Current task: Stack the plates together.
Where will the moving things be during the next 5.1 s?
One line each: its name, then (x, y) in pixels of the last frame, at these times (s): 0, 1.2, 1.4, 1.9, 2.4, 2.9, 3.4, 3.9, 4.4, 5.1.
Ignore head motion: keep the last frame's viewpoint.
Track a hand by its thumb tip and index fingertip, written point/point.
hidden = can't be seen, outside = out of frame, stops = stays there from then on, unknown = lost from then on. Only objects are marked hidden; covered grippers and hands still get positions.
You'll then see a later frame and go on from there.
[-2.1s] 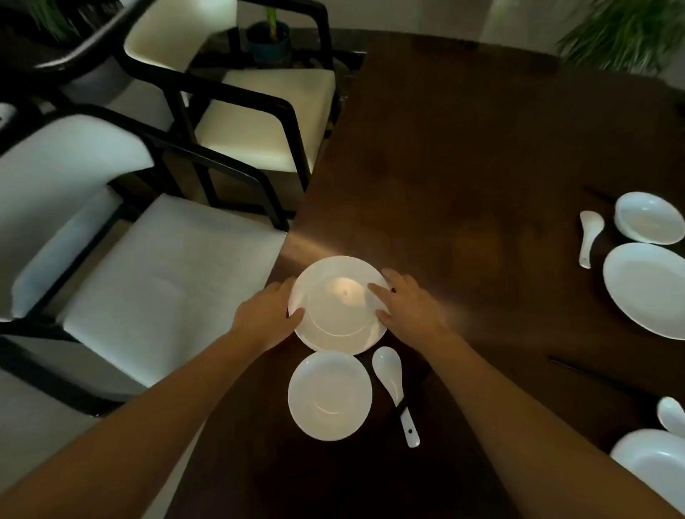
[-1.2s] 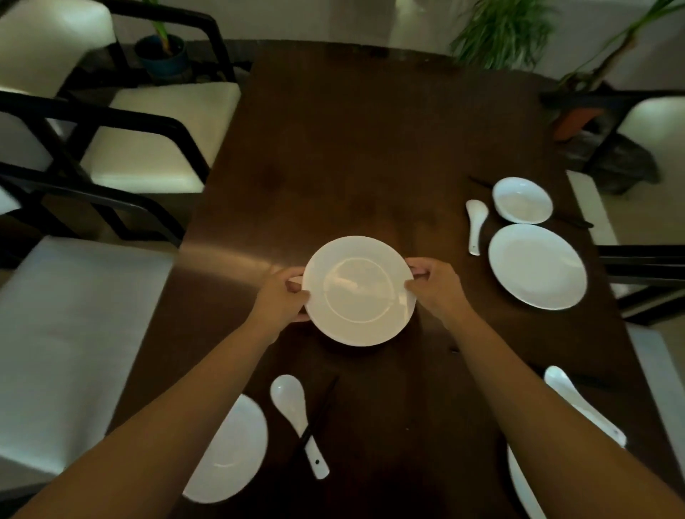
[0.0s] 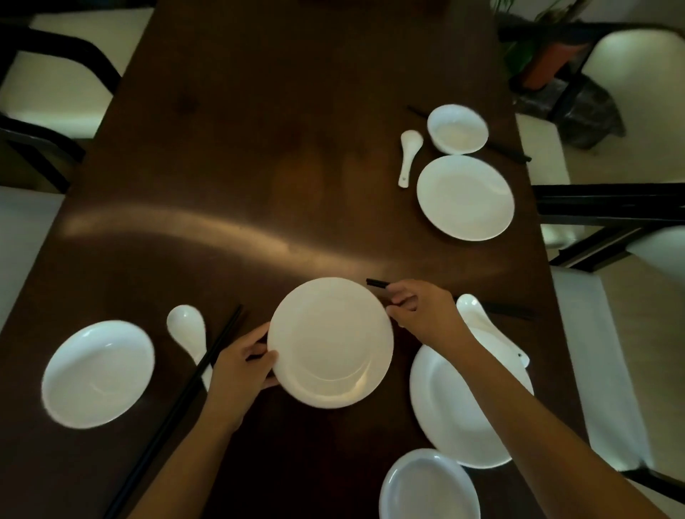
white plate: (331, 342) (337, 359) (337, 359) hidden hidden hidden hidden hidden hidden hidden
white plate: (466, 197) (400, 243) (347, 302) (334, 339) (330, 337) (324, 332) (324, 332) (324, 332) hidden hidden
white plate: (468, 399) (468, 399) (468, 399) (468, 399) (468, 399) (468, 399) (476, 398) (443, 345) (327, 342) (331, 342)
left hand: (281, 349)/(279, 319) (262, 331)/(274, 332) (245, 321)/(273, 331) (282, 349)/(271, 329) (280, 349)/(270, 329) (279, 350)/(269, 324) (279, 350)/(271, 327) (269, 333)/(270, 329) (280, 359)/(276, 333) (276, 354)/(268, 329)
right hand: (395, 300)/(393, 289) (430, 289)/(425, 271) (393, 346)/(381, 331) (395, 404)/(372, 384) (397, 380)/(388, 353) (513, 428)/(546, 397) (527, 430)/(534, 398) (504, 363)/(514, 329) (381, 349)/(382, 313) (382, 339)/(382, 310)

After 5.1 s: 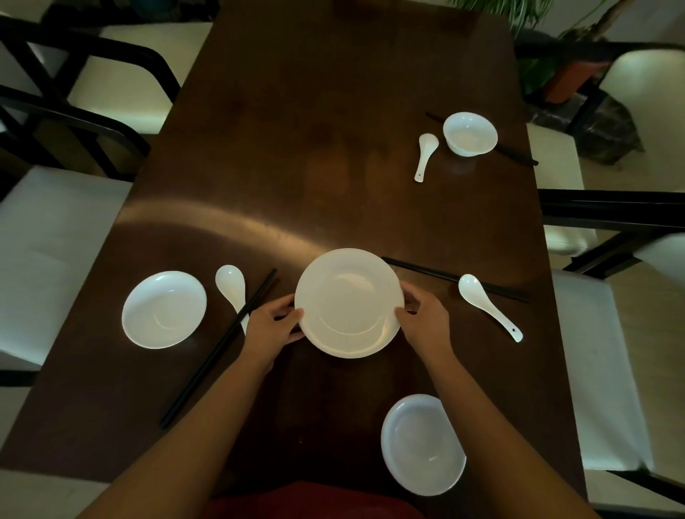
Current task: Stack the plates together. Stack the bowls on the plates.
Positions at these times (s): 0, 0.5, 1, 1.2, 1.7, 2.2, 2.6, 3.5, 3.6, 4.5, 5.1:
small white bowl: (164, 309) (164, 309) (164, 309) (162, 309) (249, 276) (355, 296) (360, 310) (360, 310) (360, 310) hidden hidden
small white bowl: (424, 444) (424, 444) (424, 444) (424, 444) (424, 444) (424, 444) (424, 444) (401, 313) (380, 291) (351, 290) (373, 262)
left hand: (303, 309)/(296, 290) (266, 299)/(267, 283) (129, 364)/(138, 335) (136, 357)/(143, 334) (233, 308)/(240, 296) (318, 331)/(330, 316) (315, 305)/(319, 278) (317, 293)/(313, 282) (312, 287)/(310, 277) (316, 286)/(316, 275) (413, 122)/(412, 115)
right hand: (393, 304)/(394, 281) (359, 292)/(365, 266) (208, 363)/(186, 335) (208, 360)/(191, 338) (306, 325)/(297, 303) (384, 338)/(377, 323) (421, 351)/(420, 323) (429, 310)/(427, 294) (411, 294)/(411, 279) (382, 286)/(390, 275) (507, 157)/(518, 149)

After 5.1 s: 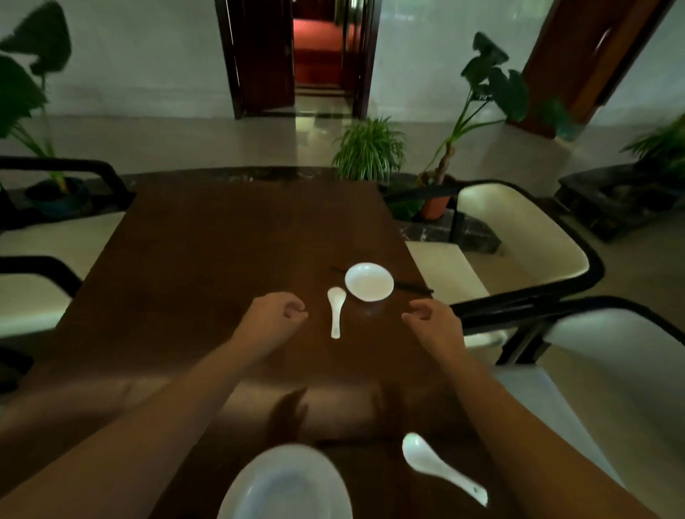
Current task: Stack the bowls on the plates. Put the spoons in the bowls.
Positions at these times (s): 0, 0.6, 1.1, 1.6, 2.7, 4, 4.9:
small white bowl: (369, 281) (369, 283) (364, 286) (307, 358) outside (286, 517) (286, 517)
white ceramic spoon: outside outside outside outside outside outside (253, 506)
left hand: (307, 305)/(306, 296) (341, 284)/(349, 273) (337, 287)/(343, 273) (270, 368)/(272, 347) outside/(237, 496) outside (249, 505)/(261, 491)
right hand: (400, 311)/(408, 300) (396, 287)/(387, 275) (385, 291)/(383, 278) (336, 361)/(335, 337) (317, 505)/(321, 471) outside outside/(341, 505)

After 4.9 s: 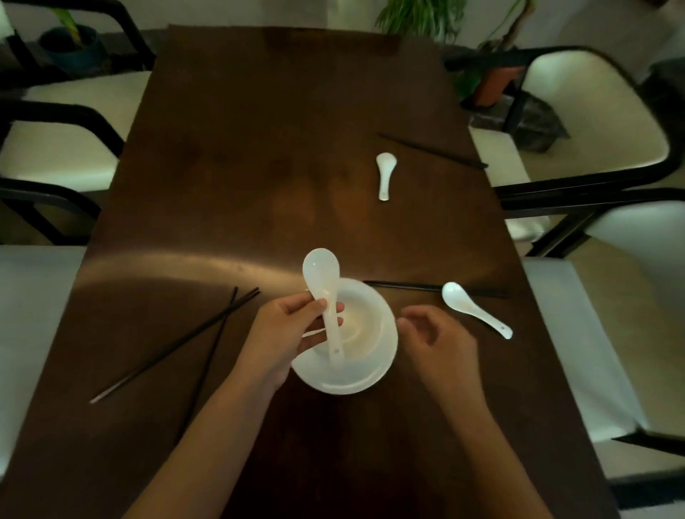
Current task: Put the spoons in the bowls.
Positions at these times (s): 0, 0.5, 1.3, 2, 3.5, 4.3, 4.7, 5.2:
white ceramic spoon: (326, 300) (391, 287) (429, 265) hidden hidden hidden hidden hidden
white ceramic spoon: (473, 308) (463, 305) (426, 270) (355, 221) hidden hidden hidden hidden
white ceramic spoon: (385, 173) (385, 173) (385, 173) (383, 174) (337, 228) (310, 306) (313, 327) (325, 325)
left hand: (323, 299)/(333, 291) (387, 288)/(394, 281) (420, 261)/(428, 259) (355, 215)/(352, 213) (339, 225)/(338, 224) (297, 316)/(302, 305) (291, 327)/(290, 311) (285, 318)/(289, 316)
right hand: (396, 320)/(397, 311) (473, 302)/(474, 300) (425, 263)/(435, 268) (372, 187)/(387, 191) (355, 212)/(359, 217) (343, 279)/(343, 280) (352, 309)/(349, 306) (355, 320)/(352, 302)

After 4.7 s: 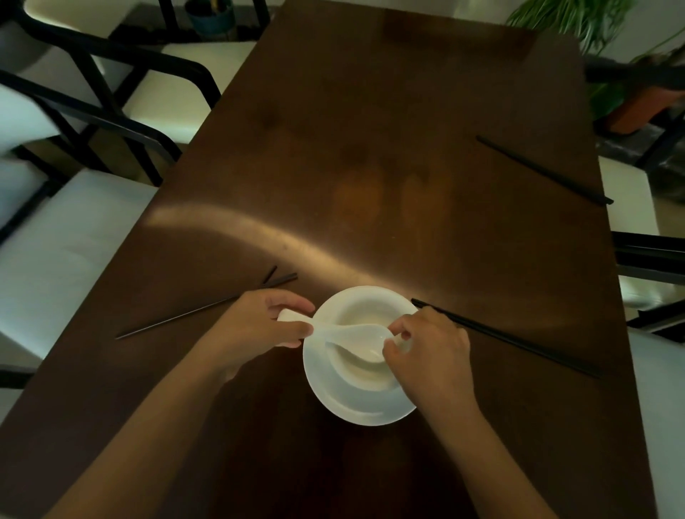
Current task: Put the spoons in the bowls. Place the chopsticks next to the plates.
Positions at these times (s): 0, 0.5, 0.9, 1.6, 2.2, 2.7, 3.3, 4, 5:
white ceramic spoon: (340, 335) (354, 337) stops
pair of black chopsticks: (210, 308) (210, 308) (216, 309) (223, 310) (359, 154) (427, 180) (458, 185) (440, 182) (441, 216)
pair of black chopsticks: (504, 337) (504, 337) (504, 337) (501, 332) (499, 327) (528, 314) (485, 183) (462, 176) (458, 212)
pair of black chopsticks: (545, 170) (545, 170) (545, 170) (545, 170) (545, 170) (545, 170) (545, 170) (545, 171) (446, 233)
left hand: (315, 329)/(319, 310) (312, 317)/(317, 315) (242, 313)/(228, 280) (241, 291)/(246, 287) (367, 156)/(376, 149) (434, 175)/(444, 168) (465, 173)/(476, 171) (452, 168)/(452, 161) (452, 194)/(454, 191)
right hand: (390, 330)/(388, 325) (390, 344)/(393, 322) (308, 257)/(303, 236) (285, 268)/(288, 269) (483, 324)/(481, 296) (511, 317)/(510, 314) (466, 193)/(469, 191) (551, 183)/(555, 171) (450, 230)/(447, 226)

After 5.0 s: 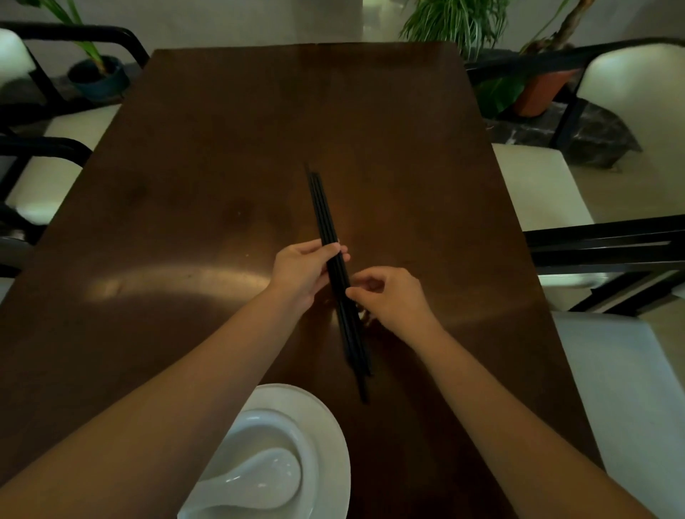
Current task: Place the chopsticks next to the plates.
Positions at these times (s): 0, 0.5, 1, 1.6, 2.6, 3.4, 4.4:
white ceramic spoon: (243, 488) (243, 488) (243, 488) (243, 488) (243, 488) (243, 488) (240, 470)
pair of black chopsticks: (336, 272) (357, 326) (338, 428) (316, 456) (321, 453) (320, 468) (329, 470)
pair of black chopsticks: (341, 274) (361, 329) (342, 432) (321, 460) (325, 457) (325, 470) (334, 472)
pair of black chopsticks: (345, 291) (360, 343) (343, 444) (322, 468) (326, 469) (328, 475) (338, 476)
left hand: (339, 247)/(340, 243) (358, 276)/(366, 274) (341, 331)/(346, 327) (315, 350)/(322, 347) (311, 314)/(325, 317) (277, 308)/(291, 306) (196, 475)/(209, 455)
right hand: (345, 290)/(345, 283) (351, 372)/(337, 382) outside outside outside outside (342, 477)/(341, 448)

